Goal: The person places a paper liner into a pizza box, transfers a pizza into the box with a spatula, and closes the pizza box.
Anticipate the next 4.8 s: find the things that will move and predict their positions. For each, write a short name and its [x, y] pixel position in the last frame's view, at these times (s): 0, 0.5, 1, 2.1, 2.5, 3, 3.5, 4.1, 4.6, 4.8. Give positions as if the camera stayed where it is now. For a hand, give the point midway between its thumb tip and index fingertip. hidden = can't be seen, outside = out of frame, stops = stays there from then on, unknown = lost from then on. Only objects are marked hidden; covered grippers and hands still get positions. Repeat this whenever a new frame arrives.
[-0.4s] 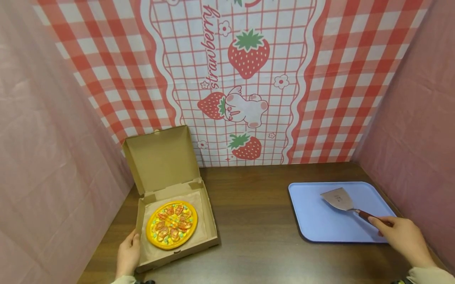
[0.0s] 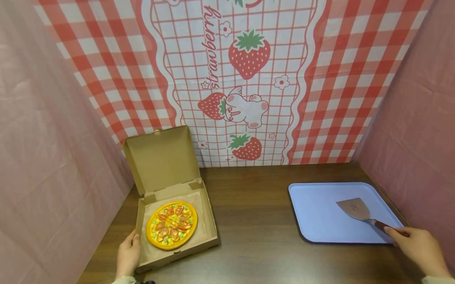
right hand: [390, 228] [400, 232] [400, 232] [320, 202] [280, 201] [243, 203] [223, 208] [216, 213] stops

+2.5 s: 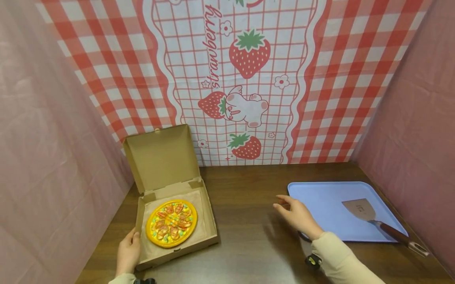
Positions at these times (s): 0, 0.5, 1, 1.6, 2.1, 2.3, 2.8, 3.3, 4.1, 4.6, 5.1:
cardboard pizza box: [172, 201] [172, 201] [172, 201] [172, 201] [173, 200] [173, 201] [179, 201] [185, 200] [196, 200] [205, 200] [216, 199]
toy pizza: [171, 222] [171, 222] [171, 222] [171, 222] [171, 222] [172, 223] [178, 223] [183, 222] [193, 222] [202, 221] [213, 221]
left hand: [141, 229] [141, 228] [141, 228] [141, 228] [141, 228] [142, 227] [149, 225] [155, 224] [165, 222] [174, 220] [186, 218]
right hand: [279, 199] [243, 202] [223, 207] [215, 212] [215, 212] [215, 213] [221, 213] [228, 214] [237, 216] [246, 218] [258, 221]

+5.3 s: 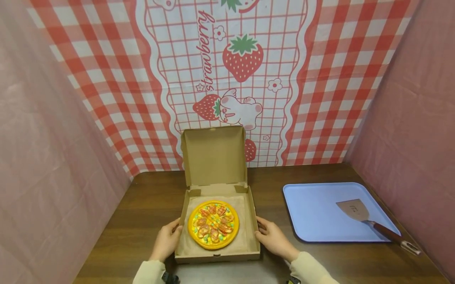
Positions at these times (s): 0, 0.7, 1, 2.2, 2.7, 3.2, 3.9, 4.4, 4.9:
cardboard pizza box: [217, 203] [232, 202] [235, 202] [236, 203] [236, 203] [236, 203] [235, 202] [235, 203] [236, 206]
toy pizza: [213, 225] [229, 224] [231, 224] [226, 224] stops
left hand: [186, 221] [203, 223] [206, 223] [198, 191] [203, 175] [208, 176] [210, 176] [209, 178] [203, 176]
right hand: [259, 223] [276, 225] [279, 225] [282, 186] [275, 167] [266, 171] [266, 172] [271, 172] [275, 172]

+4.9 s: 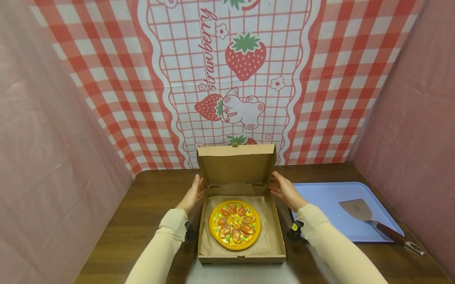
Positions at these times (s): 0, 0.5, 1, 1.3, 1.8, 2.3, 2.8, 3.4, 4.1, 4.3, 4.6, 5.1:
cardboard pizza box: [238, 206] [238, 212] [239, 218] stops
left hand: [205, 176] [204, 180] [206, 185] [205, 194] [204, 200] [203, 207] [209, 217] [211, 222] [212, 228] [212, 230] [212, 230] [212, 225]
right hand: [278, 172] [277, 174] [277, 181] [278, 187] [281, 196] [283, 202] [280, 213] [278, 223] [278, 229] stops

